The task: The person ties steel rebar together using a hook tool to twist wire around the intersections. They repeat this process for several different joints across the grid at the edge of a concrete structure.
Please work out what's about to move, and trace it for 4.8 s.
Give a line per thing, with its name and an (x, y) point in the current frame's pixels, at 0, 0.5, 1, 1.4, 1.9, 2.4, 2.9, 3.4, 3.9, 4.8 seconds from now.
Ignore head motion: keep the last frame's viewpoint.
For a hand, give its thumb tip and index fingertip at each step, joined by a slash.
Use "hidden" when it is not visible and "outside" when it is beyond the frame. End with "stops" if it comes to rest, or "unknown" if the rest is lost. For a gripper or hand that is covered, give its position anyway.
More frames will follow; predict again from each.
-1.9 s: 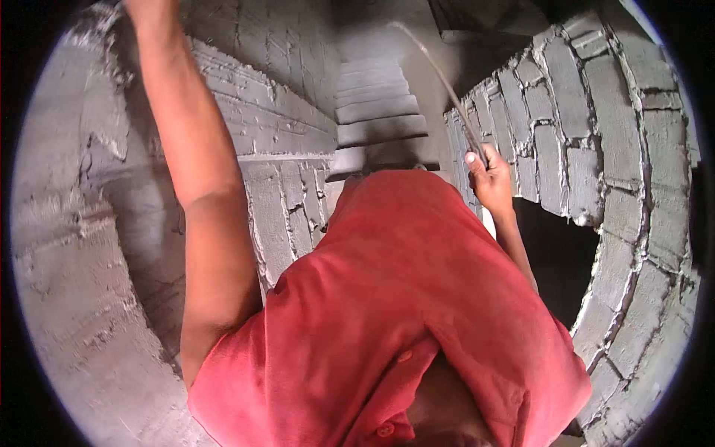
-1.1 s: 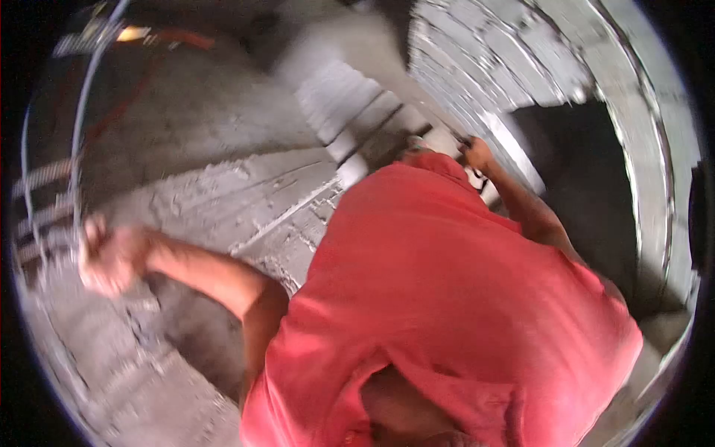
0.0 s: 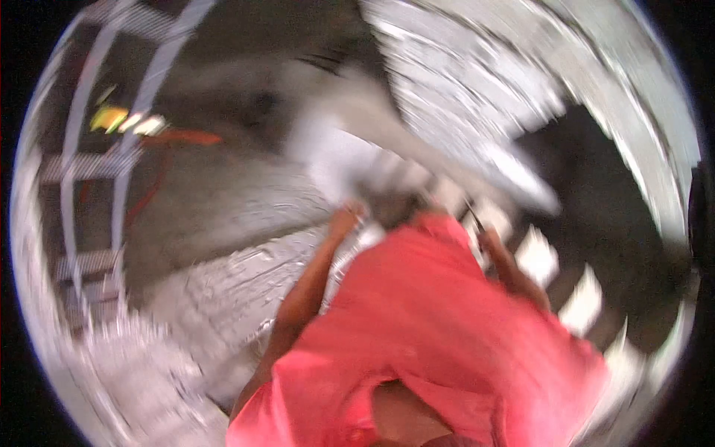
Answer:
metal hook tool with loop handle: (469, 208) (351, 160) (294, 228) (256, 222) (235, 200) (157, 190) (137, 195) (153, 211) (174, 233) (183, 246)
left hand: (356, 208)/(357, 204) (205, 250)/(211, 246) (131, 284)/(124, 272) (126, 283)/(121, 278) (127, 299)/(115, 301) (102, 299)/(100, 282) (96, 303)/(98, 283) (94, 292)/(95, 275) (99, 283)/(96, 270) (85, 290)/(82, 283)
right hand: (476, 228)/(477, 235) (378, 167)/(385, 165) (334, 228)/(338, 230) (307, 242)/(312, 236) (285, 220)/(290, 218) (187, 170)/(202, 169) (158, 162)/(161, 157) (187, 184)/(178, 175) (213, 235)/(222, 235) (231, 269)/(240, 261)

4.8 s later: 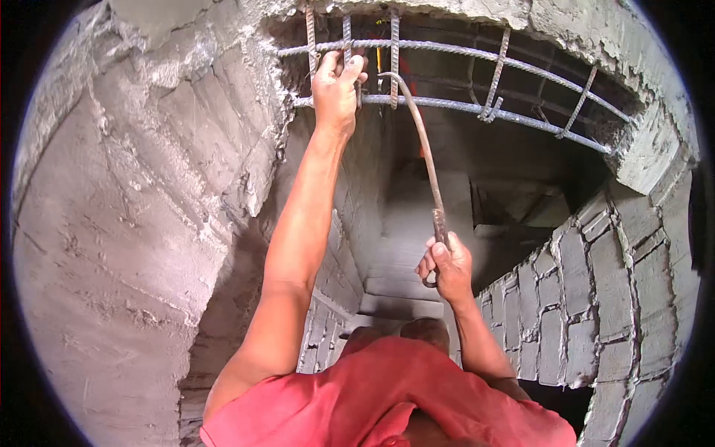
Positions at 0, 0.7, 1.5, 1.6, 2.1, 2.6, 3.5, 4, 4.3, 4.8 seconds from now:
metal hook tool with loop handle: (433, 184) (439, 147) (461, 112) (463, 109) (467, 105) (458, 116) (414, 153) (429, 149) (464, 117) (432, 151)
left hand: (358, 54)/(358, 49) (346, 54)/(355, 50) (359, 59)/(357, 53) (361, 58)/(357, 52) (362, 55)/(359, 50) (361, 57)/(360, 53) (364, 62)/(356, 51) (365, 60)/(354, 52) (376, 69)/(362, 51) (372, 67)/(359, 50)
right hand: (440, 241)/(430, 242) (472, 191)/(479, 180) (506, 141)/(511, 127) (511, 139)/(515, 124) (515, 133)/(522, 119) (502, 150)/(511, 133) (443, 199)/(449, 206) (460, 195)/(472, 208) (508, 154)/(514, 167) (466, 197)/(474, 205)

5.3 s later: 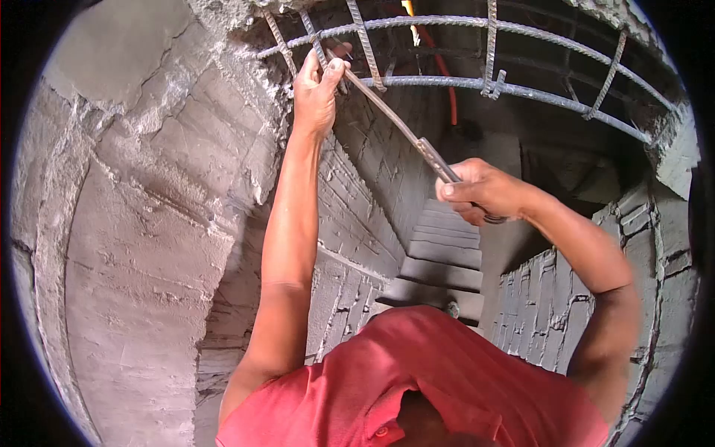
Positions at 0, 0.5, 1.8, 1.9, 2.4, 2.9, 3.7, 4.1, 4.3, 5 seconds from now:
metal hook tool with loop handle: (413, 140) (410, 142) (402, 138) (400, 135) (409, 136) (407, 127) (393, 131) (384, 136) (373, 137) (374, 146)
left hand: (339, 56)/(340, 44) (337, 52)/(340, 40) (320, 48)/(336, 40) (322, 45)/(339, 38) (293, 25)/(349, 31) (301, 28)/(337, 21) (292, 40)/(323, 29) (297, 34)/(331, 25) (301, 30)/(339, 23) (295, 30)/(337, 35)
right hand: (440, 191)/(448, 200) (442, 194)/(445, 202) (444, 190)/(431, 190) (438, 190)/(428, 188) (450, 190)/(440, 193) (433, 174)/(431, 172) (441, 173)/(438, 173) (403, 168)/(401, 165) (387, 168)/(389, 170) (412, 208)/(395, 207)

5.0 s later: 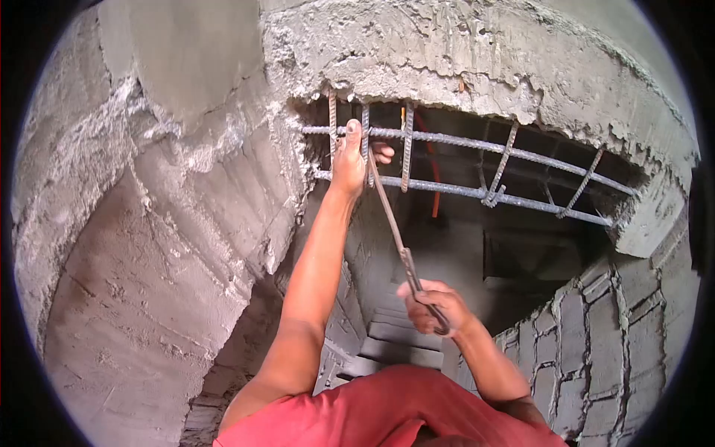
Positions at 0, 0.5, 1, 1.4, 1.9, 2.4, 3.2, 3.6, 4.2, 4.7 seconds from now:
metal hook tool with loop handle: (399, 240) (428, 269) (441, 219) (434, 220) (446, 215) (455, 217) (453, 214) (442, 224) (434, 226) (448, 240)
left hand: (349, 119)/(380, 133) (351, 120)/(384, 130) (350, 122)/(384, 132) (347, 124)/(379, 139) (348, 124)/(375, 133) (348, 124)/(380, 131) (350, 123)/(380, 134) (349, 123)/(376, 138) (359, 138)/(377, 141) (350, 173)/(336, 166)
right hand: (427, 293)/(411, 292) (432, 325)/(433, 318) (452, 269)/(450, 262) (452, 265)/(450, 259) (466, 261)/(464, 252) (473, 261)/(472, 258) (473, 257)/(476, 243) (464, 291)/(456, 265) (445, 268)/(452, 249) (461, 285)/(453, 275)

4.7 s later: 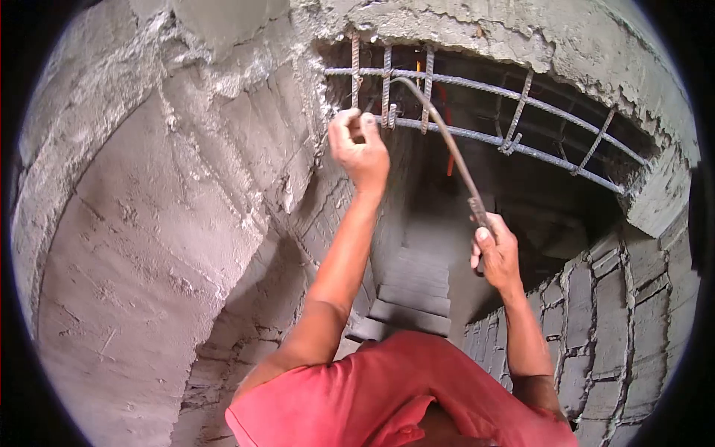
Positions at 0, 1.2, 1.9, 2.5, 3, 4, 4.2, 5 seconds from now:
metal hook tool with loop handle: (467, 179) (401, 180) (397, 186) (416, 169) (468, 146) (415, 258) (415, 263) (500, 316)
thin tie wire: hidden (355, 80) (360, 85) (355, 87) (355, 106) (354, 187) (360, 192) hidden
left hand: (372, 109)/(359, 102) (353, 83)/(351, 89) (356, 84)/(361, 92) (356, 88)/(365, 95) (367, 105)/(376, 115) (353, 197)/(353, 191) (358, 198)/(358, 195) (461, 306)/(468, 296)
right hand: (480, 223)/(471, 216) (416, 226)/(402, 224) (416, 227)/(403, 229) (423, 215)/(425, 209) (509, 192)/(508, 165) (449, 293)/(433, 288) (432, 302)/(425, 293) (494, 344)/(497, 344)

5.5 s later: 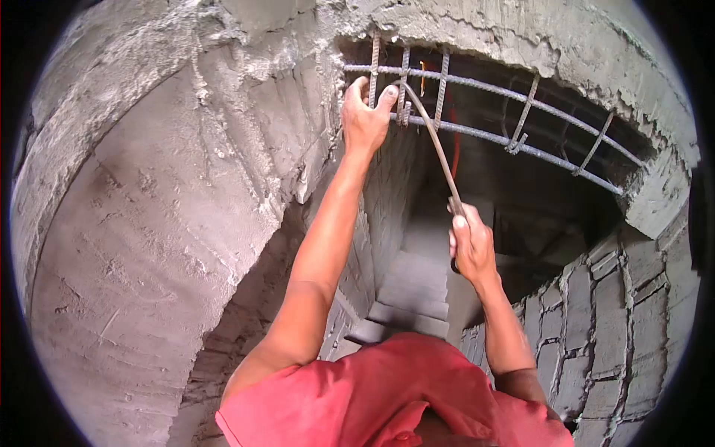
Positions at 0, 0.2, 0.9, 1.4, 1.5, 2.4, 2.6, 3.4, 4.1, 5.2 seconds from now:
metal hook tool with loop handle: (448, 175) (437, 145) (443, 146) (488, 84) (484, 108) (474, 132) (489, 112) outside hidden (471, 312)
left hand: (392, 88)/(367, 80) (393, 81)/(384, 90) (403, 74)/(383, 95) (397, 54)/(381, 82) (400, 59)/(382, 84) (397, 63)/(386, 81) (398, 59)/(388, 81) (370, 78)/(373, 80) (369, 65)/(378, 83) (371, 62)/(377, 73)
right hand: (461, 213)/(453, 209) (452, 180)/(444, 180) (458, 182)/(457, 184) (515, 104)/(530, 114) (505, 133)/(509, 142) (523, 213)/(536, 189) (570, 174)/(582, 171) unknown

